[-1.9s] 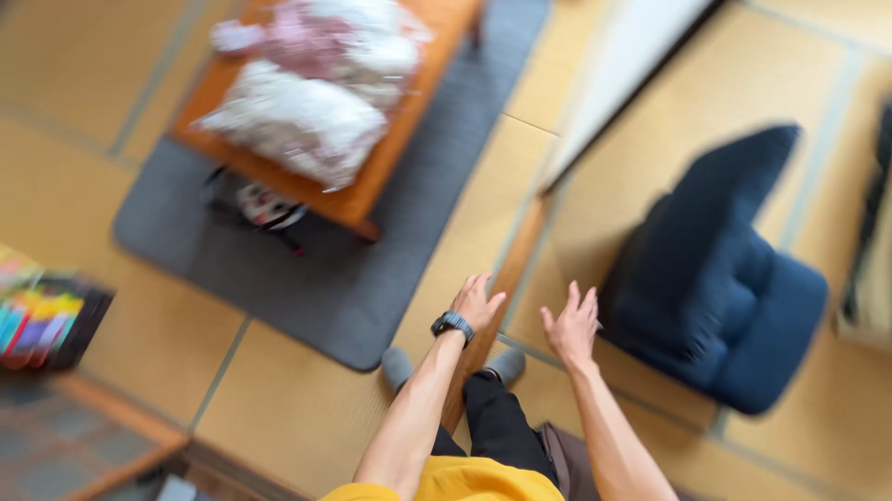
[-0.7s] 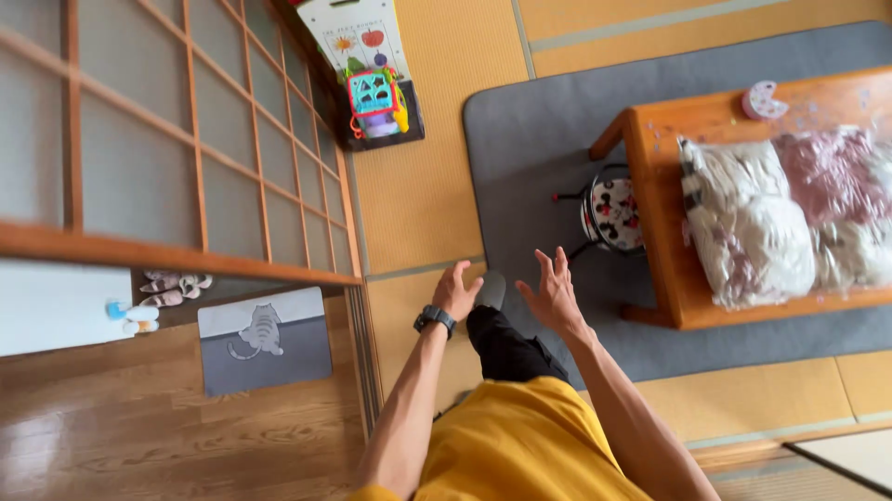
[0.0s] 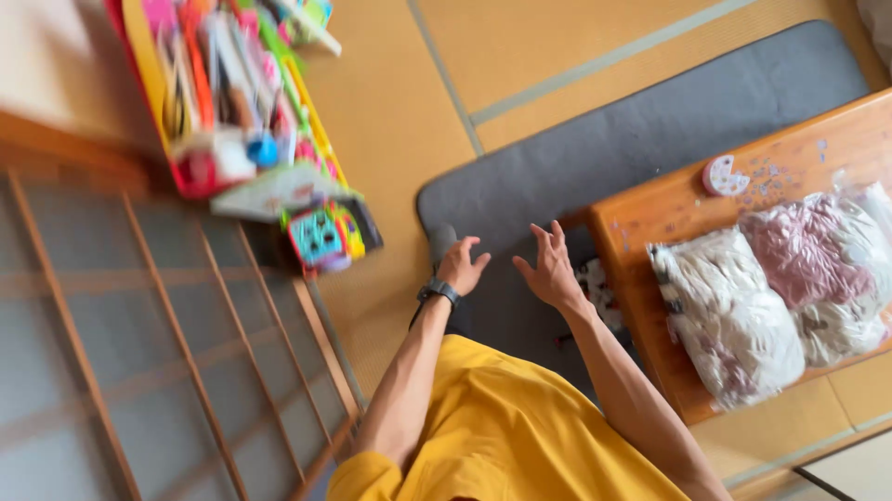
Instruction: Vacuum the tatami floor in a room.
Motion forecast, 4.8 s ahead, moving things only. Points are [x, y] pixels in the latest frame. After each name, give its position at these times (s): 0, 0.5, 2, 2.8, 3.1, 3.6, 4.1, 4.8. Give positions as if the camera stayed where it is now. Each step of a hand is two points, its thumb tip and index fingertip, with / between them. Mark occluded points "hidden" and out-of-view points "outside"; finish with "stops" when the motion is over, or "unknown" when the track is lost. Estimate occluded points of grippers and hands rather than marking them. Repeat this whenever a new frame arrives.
left hand: [487, 258]/[475, 242] [560, 65]/[554, 47] outside outside outside outside outside outside
right hand: [514, 267]/[535, 231] [574, 56]/[606, 20] outside outside outside outside outside outside

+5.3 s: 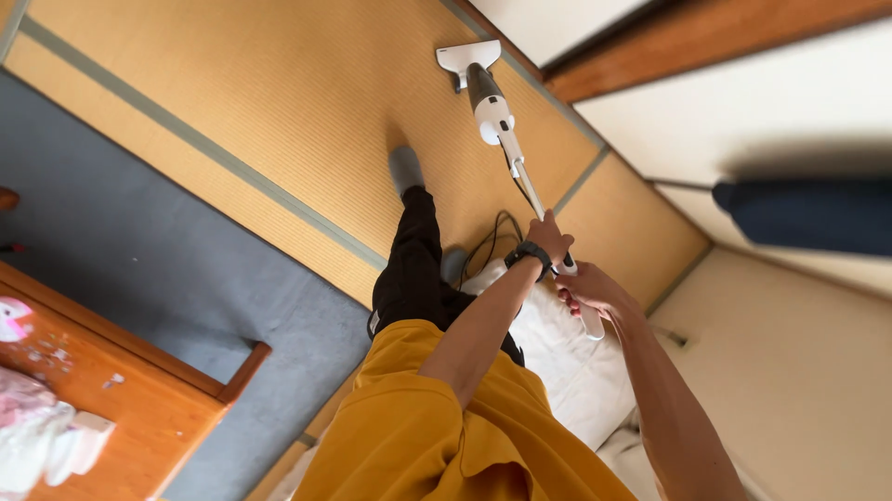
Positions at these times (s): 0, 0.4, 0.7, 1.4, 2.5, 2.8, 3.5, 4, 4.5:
white corded stick vacuum cleaner: [511, 150] [432, 38] outside outside outside [522, 57] [627, 141] [470, 48] outside
left hand: [572, 238]/[548, 209] [533, 117]/[502, 102] outside/[432, 22] outside [557, 15]/[533, 20] [681, 126]/[645, 126] [796, 184]/[783, 205] [606, 76]/[591, 85] outside
right hand: [556, 283]/[561, 287] [521, 157]/[526, 160] [471, 29]/[480, 31] outside [533, 39]/[555, 56] [658, 154]/[673, 160] [805, 225]/[822, 230] [606, 109]/[625, 113] outside

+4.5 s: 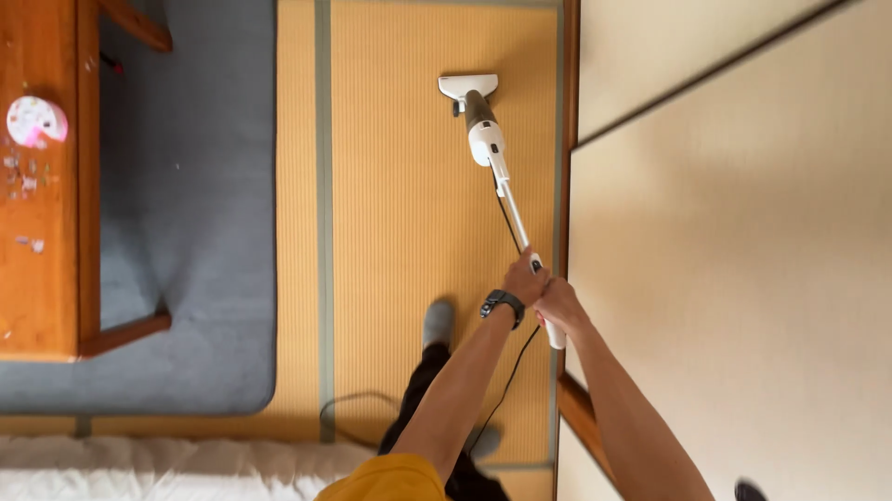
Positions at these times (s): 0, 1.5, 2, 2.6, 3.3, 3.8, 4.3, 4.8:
white corded stick vacuum cleaner: [499, 170] [525, 394] outside [504, 465] [389, 179] [338, 118] [369, 211] [408, 294]
left hand: [551, 269]/[531, 247] outside/[581, 491] outside outside [448, 275]/[443, 257] [390, 222]/[389, 207] [434, 302]/[415, 295] [480, 389]/[469, 378]
right hand: [534, 300]/[534, 307] outside outside outside [439, 302]/[440, 310] [394, 237]/[399, 239] [421, 336]/[426, 345] [451, 427]/[472, 449]

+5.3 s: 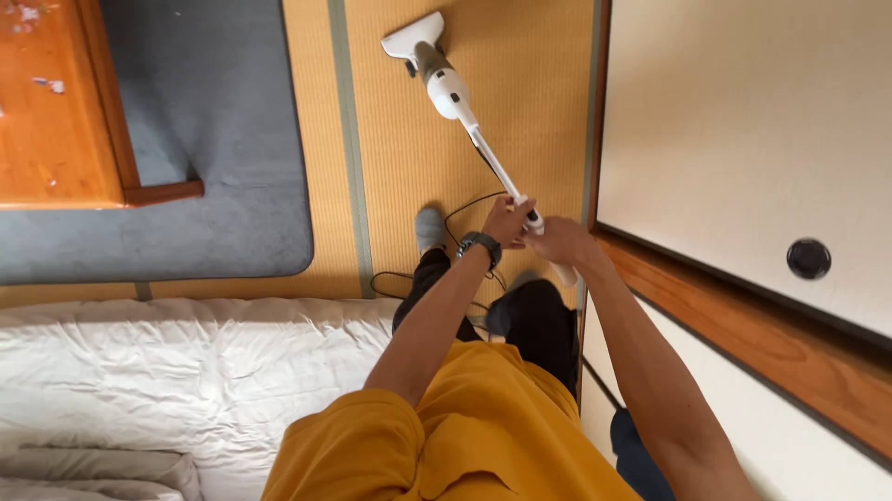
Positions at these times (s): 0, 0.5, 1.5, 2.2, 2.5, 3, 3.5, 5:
white corded stick vacuum cleaner: [468, 121] [481, 141] [507, 362] [342, 326] [293, 320] [360, 327] [470, 358] [414, 299]
left hand: [533, 198]/[519, 200] [548, 214]/[520, 210] [607, 352]/[612, 352] [424, 288]/[425, 281] [370, 279]/[364, 280] [440, 275]/[439, 273] [563, 301]/[568, 300] [495, 227]/[520, 230]
right hand: [519, 230]/[544, 243] [538, 258]/[543, 262] [646, 425]/[645, 419] [457, 330]/[459, 335] [403, 308]/[406, 315] [479, 310]/[484, 314] [608, 376]/[612, 374] [538, 273]/[548, 269]

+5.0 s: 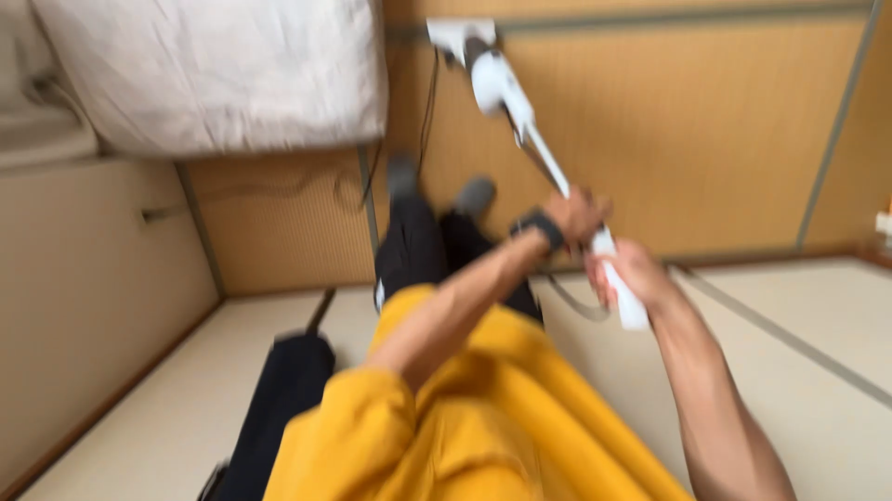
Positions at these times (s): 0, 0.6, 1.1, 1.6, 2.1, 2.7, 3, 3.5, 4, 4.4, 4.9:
white corded stick vacuum cleaner: [520, 114] [476, 133] [472, 189] [446, 191] [512, 172] [446, 11] outside outside outside outside outside
left hand: [605, 204]/[589, 227] [559, 210]/[551, 220] [567, 252]/[559, 264] [534, 236]/[532, 249] [594, 258]/[580, 265] [500, 137]/[488, 145] [481, 62]/[469, 73] outside/[454, 16] outside outside outside
right hand: [588, 252]/[596, 261] [547, 266]/[551, 270] [568, 306]/[577, 311] [551, 286]/[560, 287] [583, 306]/[595, 313] [471, 170]/[482, 182] [447, 83]/[447, 99] [425, 38]/[427, 55] outside outside outside

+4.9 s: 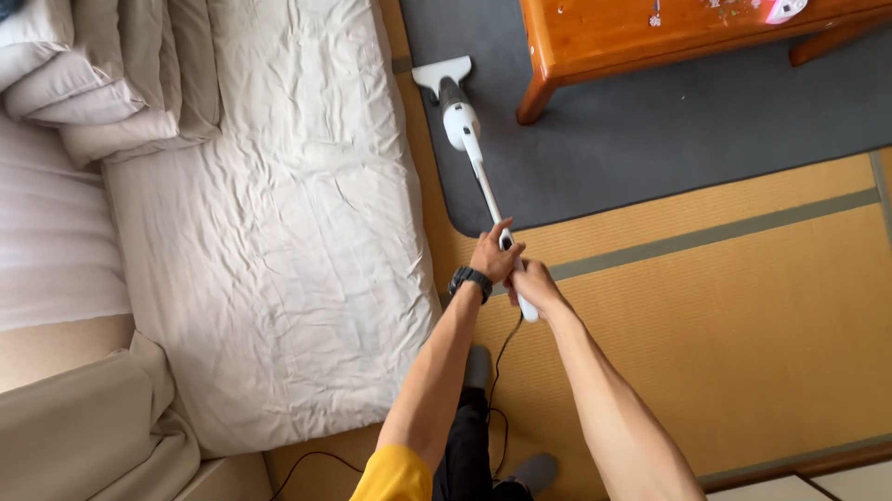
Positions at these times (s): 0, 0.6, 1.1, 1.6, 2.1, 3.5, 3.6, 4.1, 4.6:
white corded stick vacuum cleaner: [474, 153] [536, 328] [591, 409] [583, 271] [589, 320] [622, 332] [624, 359] outside [672, 472]
left hand: [521, 249]/[508, 223] [606, 444]/[572, 427] outside [610, 367]/[588, 356] [622, 428]/[590, 408] [616, 436]/[590, 403] [615, 474]/[587, 439] outside outside
right hand: [509, 266]/[506, 278] outside outside [613, 432]/[614, 441] [625, 493]/[626, 499] [624, 491]/outside outside outside outside

